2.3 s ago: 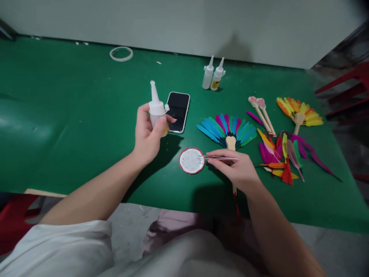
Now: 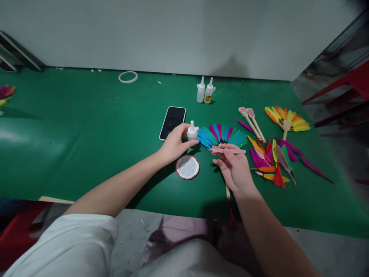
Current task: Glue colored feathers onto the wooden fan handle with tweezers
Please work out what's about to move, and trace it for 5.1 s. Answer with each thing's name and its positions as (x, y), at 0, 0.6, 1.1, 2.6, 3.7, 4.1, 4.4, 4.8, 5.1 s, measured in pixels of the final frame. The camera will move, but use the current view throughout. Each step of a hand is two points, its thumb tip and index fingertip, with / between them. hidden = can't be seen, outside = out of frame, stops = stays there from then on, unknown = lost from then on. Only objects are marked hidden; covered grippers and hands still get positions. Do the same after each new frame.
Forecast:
pink tweezers: (228, 151) (229, 150) (223, 154) (222, 155) (215, 179) (216, 177) (218, 172) (235, 160) (223, 147)
left hand: (197, 142)/(193, 131) (195, 147)/(186, 116) (211, 160)/(209, 155) (196, 154)/(197, 156) (172, 124)/(172, 121) (156, 116)/(159, 120) (153, 115)/(151, 117) (136, 119)/(129, 109) (140, 120)/(133, 104)
right hand: (223, 148)/(221, 147) (228, 147)/(225, 146) (221, 150)/(218, 150) (219, 151)/(217, 153) (209, 185)/(207, 180) (210, 181)/(208, 177) (212, 176)/(211, 173) (229, 154)/(226, 162) (210, 144)/(212, 133)

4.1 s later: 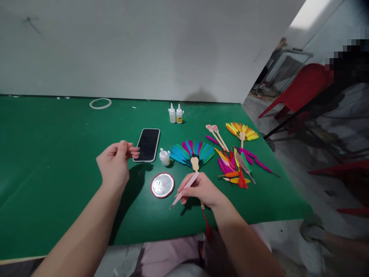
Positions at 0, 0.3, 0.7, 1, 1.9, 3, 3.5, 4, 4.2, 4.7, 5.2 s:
white glue bottle with yellow label: (165, 158) (165, 158) (165, 158) (165, 158) (147, 146) (148, 150) stops
pink tweezers: (185, 189) (187, 185) (201, 172) (191, 161) (199, 153) (186, 171) stops
left hand: (127, 141)/(131, 144) (125, 140)/(123, 142) (107, 145)/(100, 135) (112, 145)/(105, 131) (141, 153)/(148, 144) (157, 155)/(152, 152) stops
right hand: (179, 195)/(179, 191) (181, 189)/(182, 187) (195, 167)/(195, 175) (180, 160)/(182, 150) (190, 143)/(181, 149) (176, 173)/(178, 168) stops

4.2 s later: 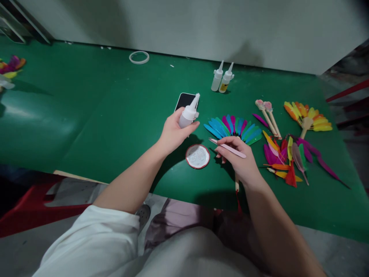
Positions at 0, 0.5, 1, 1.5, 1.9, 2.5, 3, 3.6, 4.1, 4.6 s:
pink tweezers: (228, 148) (228, 149) (228, 148) (228, 148) (228, 148) (227, 149) (224, 152) (218, 163) stops
right hand: (217, 148)/(218, 143) (217, 148)/(218, 143) (216, 148)/(217, 144) (216, 148)/(218, 144) (217, 148)/(218, 143) (215, 149)/(216, 146) (211, 152)/(212, 149) (208, 165)/(205, 163) stops

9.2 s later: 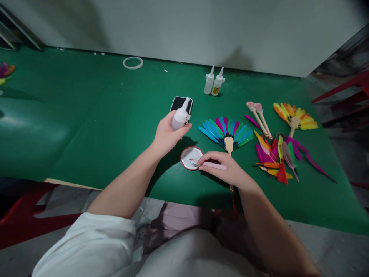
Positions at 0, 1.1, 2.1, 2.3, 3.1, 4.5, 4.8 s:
pink tweezers: (209, 164) (209, 164) (210, 164) (210, 164) (212, 165) hidden (216, 145)

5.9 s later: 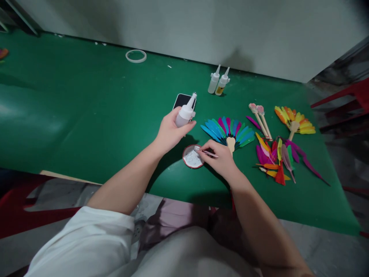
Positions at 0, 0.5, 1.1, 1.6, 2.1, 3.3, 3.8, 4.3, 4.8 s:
white glue bottle with yellow label: (185, 115) (185, 114) (185, 114) (184, 114) (185, 114) (185, 115) (195, 126) stops
left hand: (196, 123)/(189, 119) (195, 123)/(190, 119) (195, 123)/(190, 119) (195, 123)/(190, 119) (195, 123)/(189, 119) (195, 123)/(189, 119) (201, 137)/(200, 130) stops
right hand: (199, 152)/(200, 154) (199, 152)/(200, 154) (201, 148)/(201, 146) (199, 153)/(200, 154) (198, 152)/(200, 155) (198, 151)/(201, 155) stops

